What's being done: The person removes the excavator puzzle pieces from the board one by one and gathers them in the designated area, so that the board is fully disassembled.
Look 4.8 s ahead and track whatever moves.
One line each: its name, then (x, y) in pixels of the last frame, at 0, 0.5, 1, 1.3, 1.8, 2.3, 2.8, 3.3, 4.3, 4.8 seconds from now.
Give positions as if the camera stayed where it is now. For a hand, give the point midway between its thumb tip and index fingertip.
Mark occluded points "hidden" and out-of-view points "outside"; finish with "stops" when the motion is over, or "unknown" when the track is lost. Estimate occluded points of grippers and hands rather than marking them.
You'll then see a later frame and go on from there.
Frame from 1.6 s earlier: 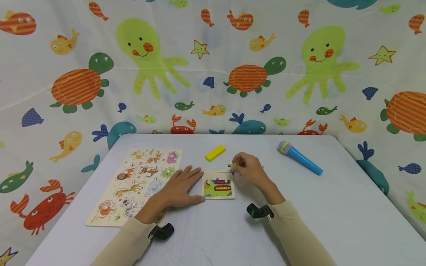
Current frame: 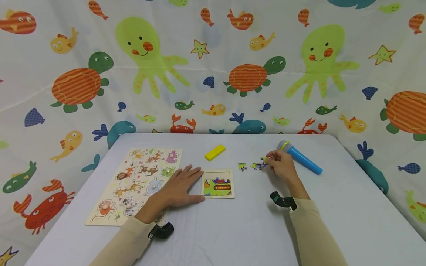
green corner puzzle piece: (264, 160) (268, 164) (270, 166) stops
right hand: (263, 158) (267, 160) (268, 162) (269, 162) (269, 163) (270, 163) (270, 163) (268, 164) (269, 159) (267, 153)

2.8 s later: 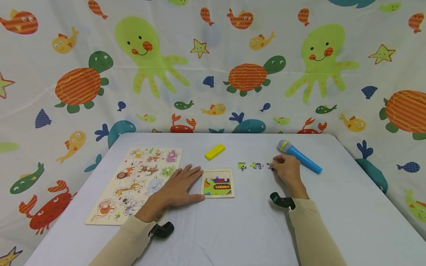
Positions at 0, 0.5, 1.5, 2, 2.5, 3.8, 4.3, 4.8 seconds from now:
right hand: (270, 163) (267, 164) (269, 158) (267, 152) (254, 151) (220, 165) (211, 174) (207, 182)

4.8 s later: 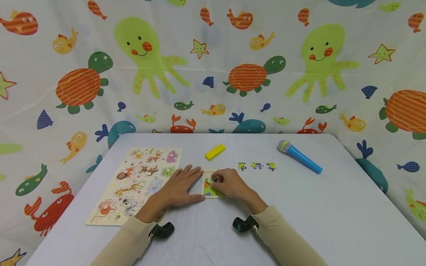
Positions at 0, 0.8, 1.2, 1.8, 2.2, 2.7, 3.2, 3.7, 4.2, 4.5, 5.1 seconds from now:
green and orange puzzle piece: (208, 183) (208, 183) (208, 183) (208, 183) (208, 183) (209, 183) (209, 184) (209, 184) (209, 182) (209, 180) (213, 175)

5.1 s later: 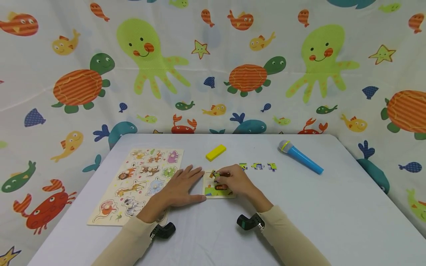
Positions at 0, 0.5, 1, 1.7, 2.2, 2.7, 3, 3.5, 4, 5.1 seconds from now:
green and orange puzzle piece: (214, 175) (221, 170) (230, 165) (239, 171) (244, 176) (245, 178) stops
right hand: (211, 177) (218, 171) (228, 165) (238, 170) (243, 174) (244, 176) (245, 176) (245, 178) (245, 177) (237, 172)

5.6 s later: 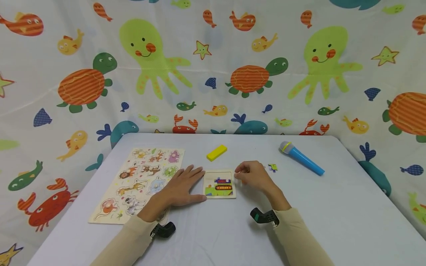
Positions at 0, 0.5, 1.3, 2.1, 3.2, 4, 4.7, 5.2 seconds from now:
right hand: (231, 174) (223, 175) (215, 180) (214, 182) (214, 183) (214, 182) (213, 181) (214, 178)

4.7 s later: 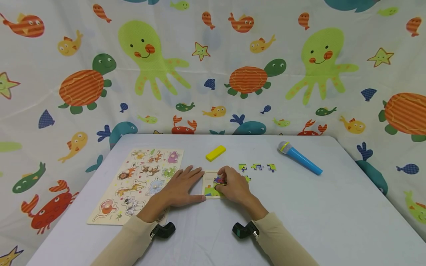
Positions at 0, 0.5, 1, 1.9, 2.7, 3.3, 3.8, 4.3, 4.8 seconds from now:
purple and red puzzle piece: (218, 181) (219, 181) (222, 179) (249, 174) (259, 178) stops
right hand: (212, 181) (213, 178) (216, 176) (247, 173) (258, 174) stops

